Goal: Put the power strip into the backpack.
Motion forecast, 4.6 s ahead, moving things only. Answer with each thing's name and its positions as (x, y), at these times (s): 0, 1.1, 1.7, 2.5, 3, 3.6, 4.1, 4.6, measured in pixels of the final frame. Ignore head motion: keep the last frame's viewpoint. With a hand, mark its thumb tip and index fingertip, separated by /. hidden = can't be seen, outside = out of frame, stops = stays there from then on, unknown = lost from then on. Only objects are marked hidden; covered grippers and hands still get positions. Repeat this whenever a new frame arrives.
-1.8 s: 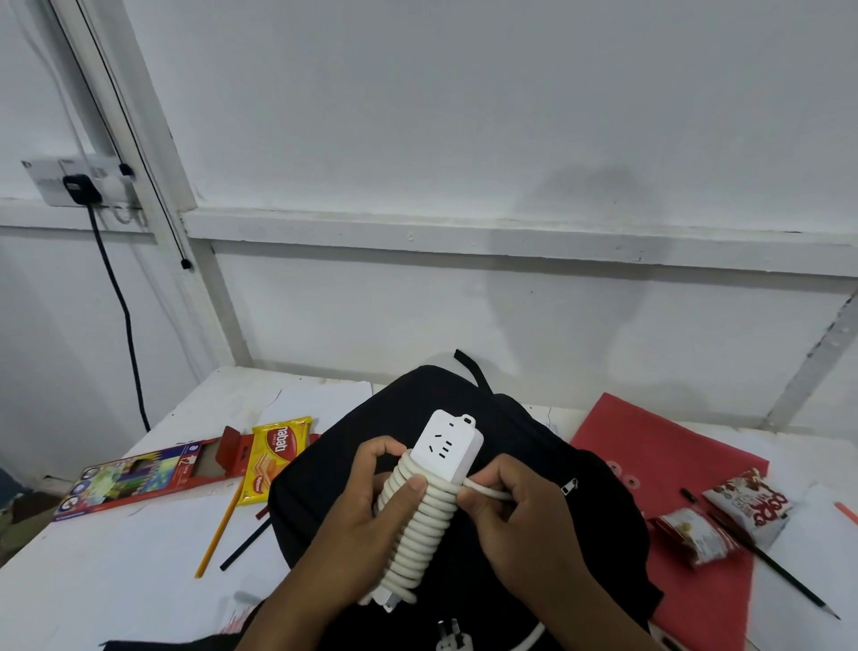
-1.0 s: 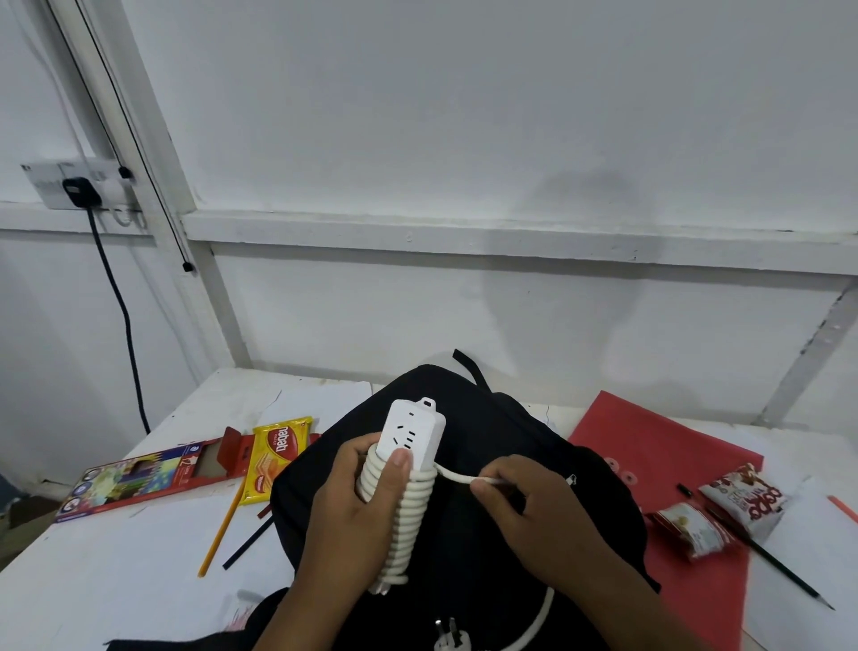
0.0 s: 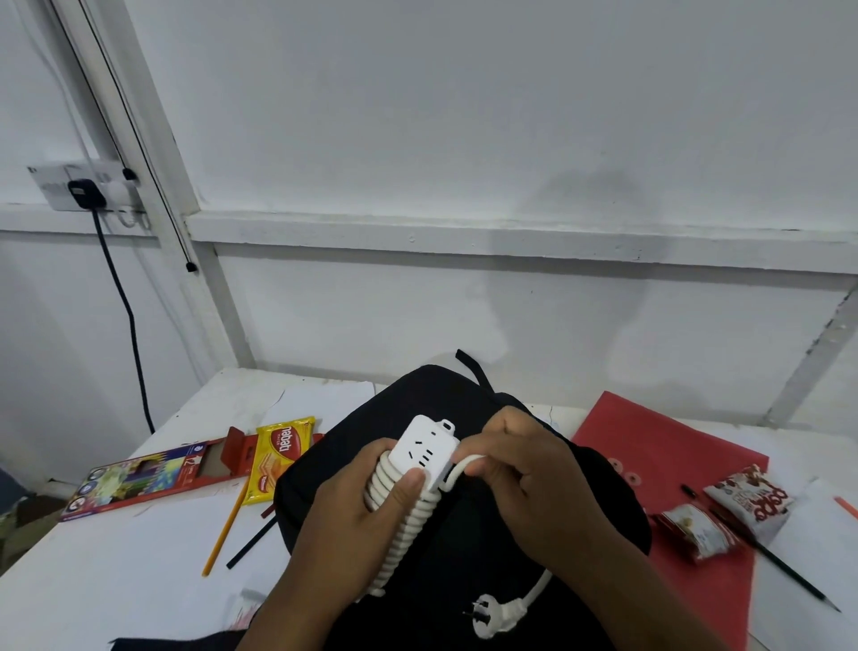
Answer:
white power strip with wrapped cord: (405, 501) (420, 519) (426, 513) (414, 511) (409, 506) (369, 483) (388, 487) (422, 516)
left hand: (420, 473)/(417, 456) (431, 483)/(439, 462) (433, 492)/(416, 445) (422, 480)/(412, 445) (416, 469)/(405, 442) (374, 450)/(356, 425) (408, 471)/(384, 437) (447, 518)/(431, 459)
right hand: (472, 453)/(452, 457) (459, 462)/(453, 418) (453, 477)/(456, 422) (451, 489)/(447, 478) (450, 483)/(450, 475) (460, 501)/(454, 476) (432, 522)/(424, 502) (453, 451)/(462, 461)

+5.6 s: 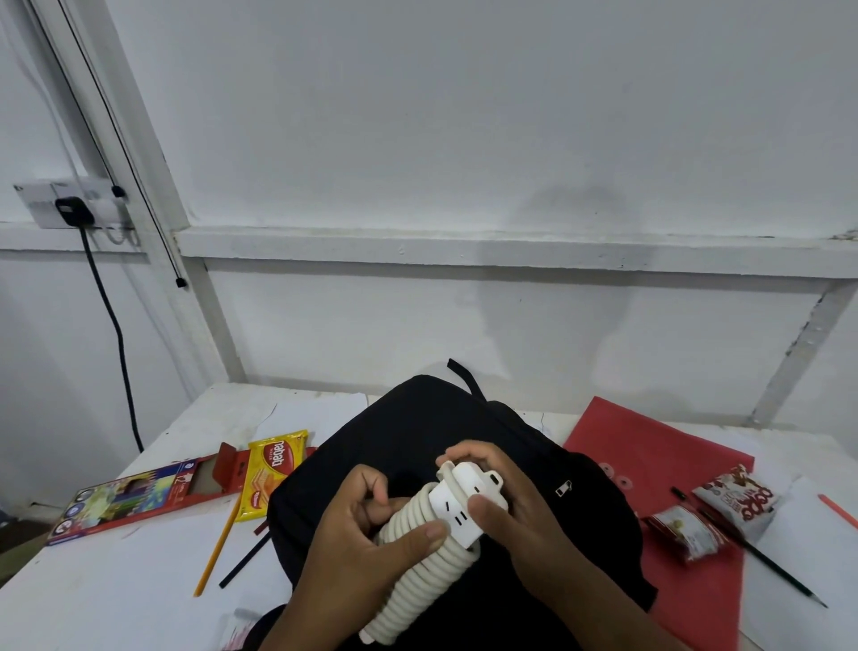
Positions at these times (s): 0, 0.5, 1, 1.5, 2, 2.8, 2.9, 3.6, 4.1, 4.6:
white power strip with wrapped cord: (429, 553) (427, 542) (447, 595) (502, 624) (699, 647) outside outside outside (644, 642) (498, 638)
black backpack: (456, 525) (456, 525) (456, 525) (456, 525) (456, 525) (456, 525) (461, 552) (457, 549) (431, 544) (470, 556)
left hand: (449, 542)/(383, 515) (439, 504)/(422, 460) (442, 566)/(451, 511) (502, 577)/(497, 530) (660, 607)/(645, 547) outside outside (414, 570)/(429, 564) (473, 621)/(401, 548) (407, 518)/(414, 505)
right hand: (459, 488)/(447, 456) (446, 499)/(439, 470) (456, 556)/(496, 496) (512, 572)/(560, 496) (695, 581)/(700, 504) (736, 629)/(741, 564) (735, 633)/(737, 568) (692, 602)/(685, 526) (617, 559)/(616, 501) (466, 568)/(453, 512)

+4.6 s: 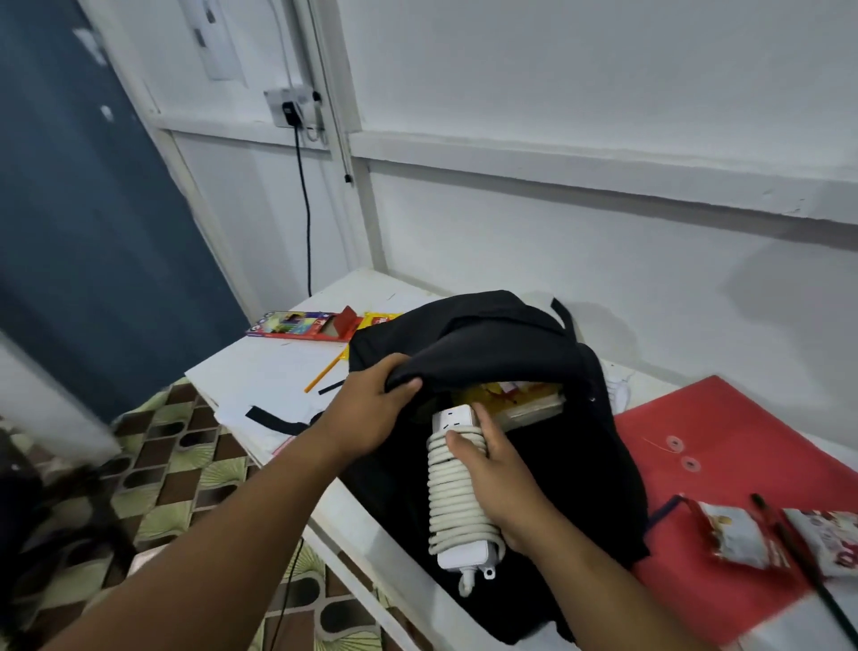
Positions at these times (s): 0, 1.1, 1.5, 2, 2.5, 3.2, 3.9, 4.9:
white power strip with wrapped cord: (459, 490) (444, 465) (443, 451) (446, 468) (444, 460) (436, 452) (426, 449) (420, 446)
left hand: (418, 376)/(425, 369) (416, 382)/(421, 380) (421, 394)/(424, 392) (421, 399)/(424, 396) (427, 403)/(432, 391) (412, 366)/(416, 358) (403, 385)/(404, 376) (389, 371)/(394, 369)
right hand: (449, 430)/(465, 395) (415, 479)/(449, 415) (414, 464)/(456, 421) (441, 544)/(460, 434) (425, 519)/(451, 421) (422, 503)/(448, 420) (416, 483)/(438, 425) (440, 435)/(423, 405)

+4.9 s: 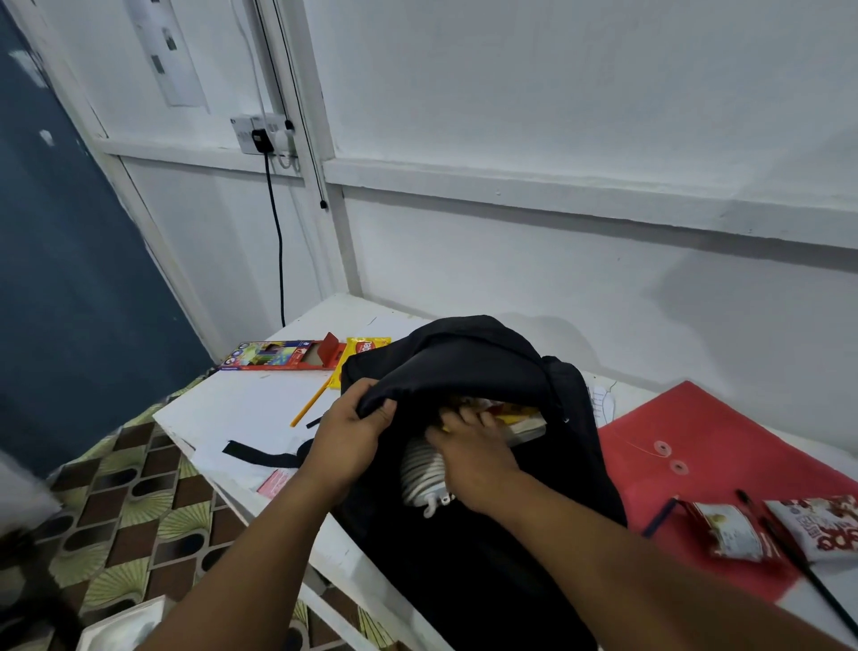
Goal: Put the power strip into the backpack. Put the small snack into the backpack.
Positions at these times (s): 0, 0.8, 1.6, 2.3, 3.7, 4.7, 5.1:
white power strip with wrapped cord: (422, 472) (443, 489) (443, 489) hidden hidden hidden hidden
black backpack: (479, 470) (472, 465) (473, 467) (487, 474) (481, 467) (452, 448) (464, 450)
small red and white snack packet: (729, 530) (729, 530) (729, 530) (729, 530) (660, 477) (536, 426) (541, 433)
left hand: (393, 399)/(399, 396) (439, 479)/(434, 440) (434, 479)/(433, 442) (534, 581)/(521, 566) (496, 471)/(492, 465) (468, 407)/(459, 427) (476, 425)/(483, 424)
right hand: (442, 460)/(422, 430) (447, 505)/(465, 497) (454, 495)/(468, 492) (670, 559)/(660, 531) (673, 483)/(671, 451) (525, 436)/(517, 429) (550, 453)/(564, 439)

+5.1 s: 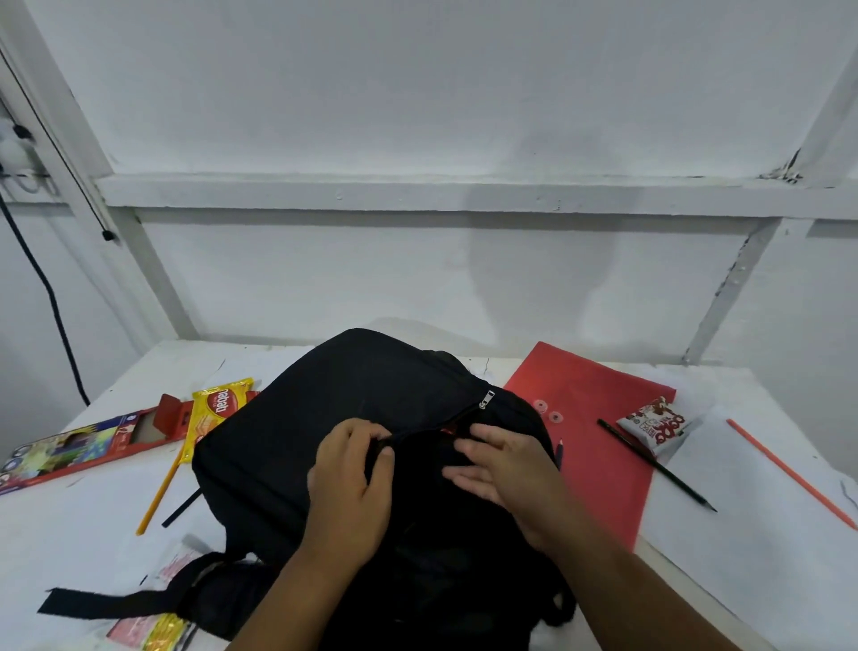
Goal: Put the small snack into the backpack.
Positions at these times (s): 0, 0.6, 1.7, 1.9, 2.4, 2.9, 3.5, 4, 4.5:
white Pops snack packet: (654, 425) (656, 418) (591, 406) (526, 435) (433, 500) hidden hidden hidden hidden
white Pops snack packet: hidden hidden (516, 376) (516, 376) hidden hidden hidden (485, 384) (491, 375)
left hand: (387, 450)/(393, 445) (456, 486)/(403, 429) (418, 467)/(409, 429) (411, 463)/(414, 432) (383, 452)/(398, 426) (386, 444)/(403, 409) (403, 418)/(379, 380) stops
right hand: (463, 449)/(469, 429) (613, 435)/(627, 396) (610, 389)/(599, 383) (516, 446)/(535, 411) (426, 480)/(437, 466) (425, 468)/(422, 439) (504, 372)/(494, 364) (474, 369)/(484, 382) (501, 357)/(497, 367)

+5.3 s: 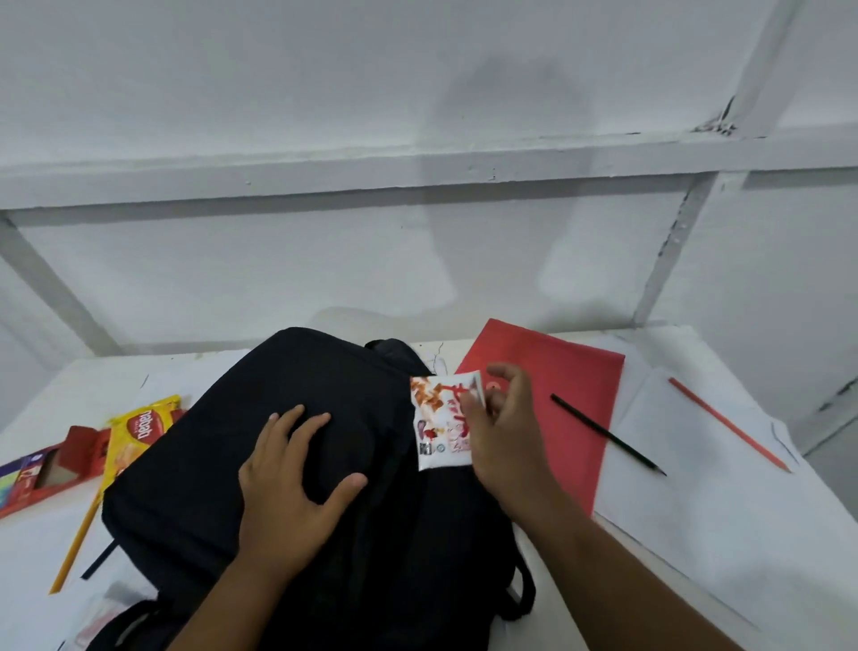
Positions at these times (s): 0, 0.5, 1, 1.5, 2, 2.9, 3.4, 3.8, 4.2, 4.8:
black backpack: (315, 490) (322, 503) (325, 498) (333, 497) (351, 475) stops
white Pops snack packet: (446, 420) (404, 523) (345, 499) (337, 488) hidden hidden hidden hidden hidden hidden
white Pops snack packet with pink and yellow back: (102, 617) (102, 617) (102, 617) (102, 617) (102, 617) outside outside outside outside outside
small red and white snack packet: hidden hidden hidden hidden hidden (49, 470) (121, 440) (158, 425) (154, 433) (119, 399)
left hand: (361, 471)/(327, 415) (327, 480)/(321, 484) (302, 453)/(300, 454) (319, 471)/(314, 461) (213, 594)/(213, 571) outside/(25, 634) outside outside outside outside
right hand: (465, 390)/(480, 368) (428, 493)/(424, 473) (349, 518)/(346, 466) (370, 490)/(368, 457) (327, 551)/(310, 545) (42, 611)/(7, 609) (73, 490)/(62, 468) (158, 448)/(188, 423) (171, 435)/(180, 411) (121, 393)/(144, 378)

